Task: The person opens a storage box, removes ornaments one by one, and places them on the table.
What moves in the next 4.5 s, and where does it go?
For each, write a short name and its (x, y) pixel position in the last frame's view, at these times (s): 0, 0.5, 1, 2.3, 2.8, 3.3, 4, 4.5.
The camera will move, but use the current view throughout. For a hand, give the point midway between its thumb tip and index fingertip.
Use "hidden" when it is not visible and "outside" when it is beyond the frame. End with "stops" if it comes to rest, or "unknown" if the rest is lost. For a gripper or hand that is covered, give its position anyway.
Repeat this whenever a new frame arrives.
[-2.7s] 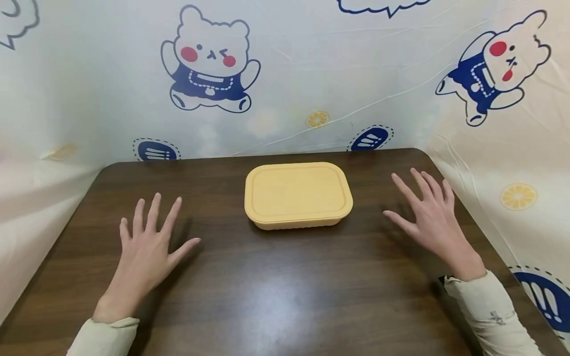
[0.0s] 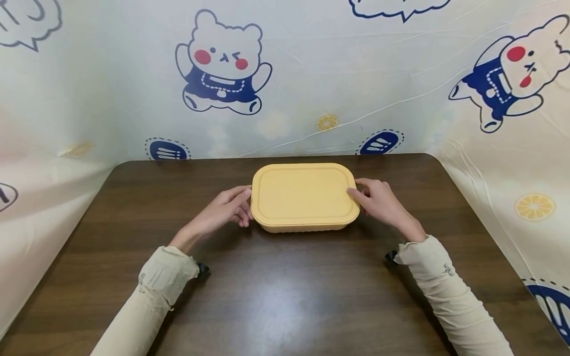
yellow box lid: (305, 194) (305, 189) (307, 187) (313, 270) (305, 260) stops
left hand: (245, 189) (244, 187) (243, 186) (243, 269) (242, 255) (237, 242) (233, 194) (243, 184)
right hand: (342, 186) (342, 180) (346, 180) (358, 254) (348, 251) (344, 241) (345, 187) (341, 192)

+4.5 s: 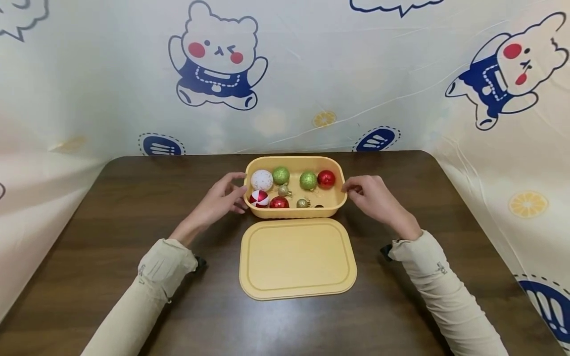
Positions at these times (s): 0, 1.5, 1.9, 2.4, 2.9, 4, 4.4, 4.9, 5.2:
shiny red ball ornament: (326, 179) (327, 185) (327, 180) (331, 176) (342, 168) (362, 174) (360, 177) (354, 175) (349, 173)
right hand: (337, 189) (312, 184) (312, 176) (317, 172) (329, 165) (351, 170) (349, 174) (348, 169) (342, 167)

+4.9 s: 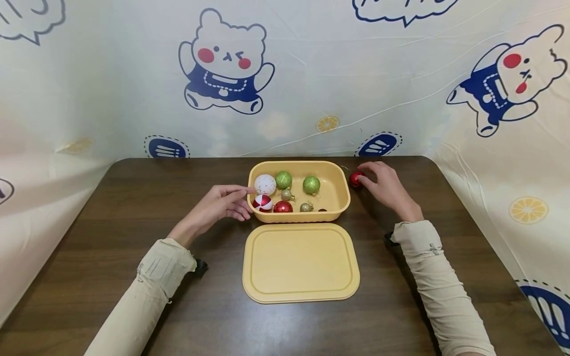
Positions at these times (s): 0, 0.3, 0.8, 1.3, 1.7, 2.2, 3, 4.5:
green glitter ball ornament: (311, 185) (311, 185) (311, 185) (311, 185) (311, 186) (313, 189) (314, 188) (343, 172)
right hand: (351, 173) (345, 171) (322, 174) (303, 180) (301, 185) (302, 188) (302, 187) (333, 171)

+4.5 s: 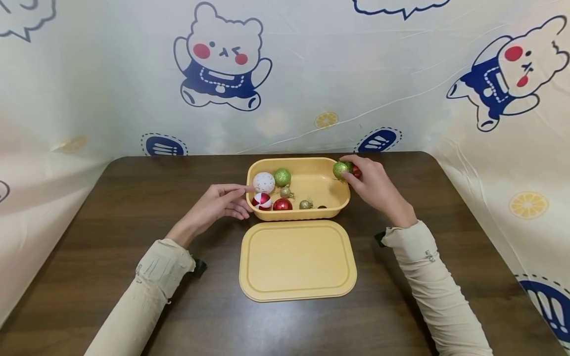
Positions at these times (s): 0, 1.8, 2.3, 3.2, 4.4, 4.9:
green glitter ball ornament: (342, 169) (371, 176) (368, 178) stops
right hand: (332, 168) (365, 173) (362, 174) (353, 165) (285, 202) (269, 203)

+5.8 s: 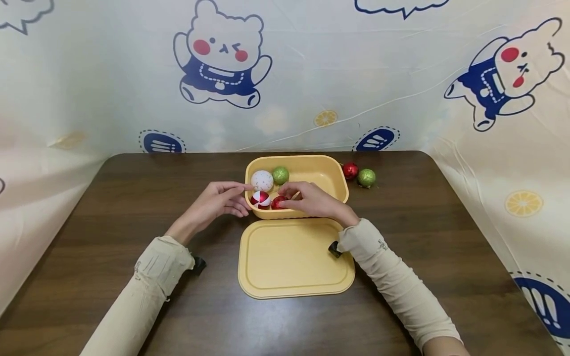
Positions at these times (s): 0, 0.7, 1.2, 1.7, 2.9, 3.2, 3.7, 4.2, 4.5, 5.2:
shiny red ball ornament: (280, 204) (284, 189) (286, 186) (297, 178) (330, 164) (344, 160) (363, 152) (377, 152) (382, 152) (387, 164)
right hand: (270, 200) (275, 186) (277, 183) (289, 176) (324, 162) (337, 158) (359, 148) (373, 149) (378, 147) (380, 161)

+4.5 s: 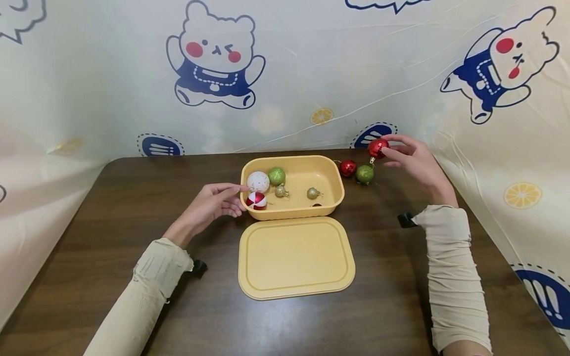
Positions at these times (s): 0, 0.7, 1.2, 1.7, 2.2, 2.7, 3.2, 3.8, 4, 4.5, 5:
shiny red ball ornament: (378, 148) (383, 161) (382, 172) stops
right hand: (374, 144) (377, 157) (373, 167) (375, 162) (376, 154) (368, 150) (339, 159) (304, 184) (299, 191) (304, 200) (305, 198)

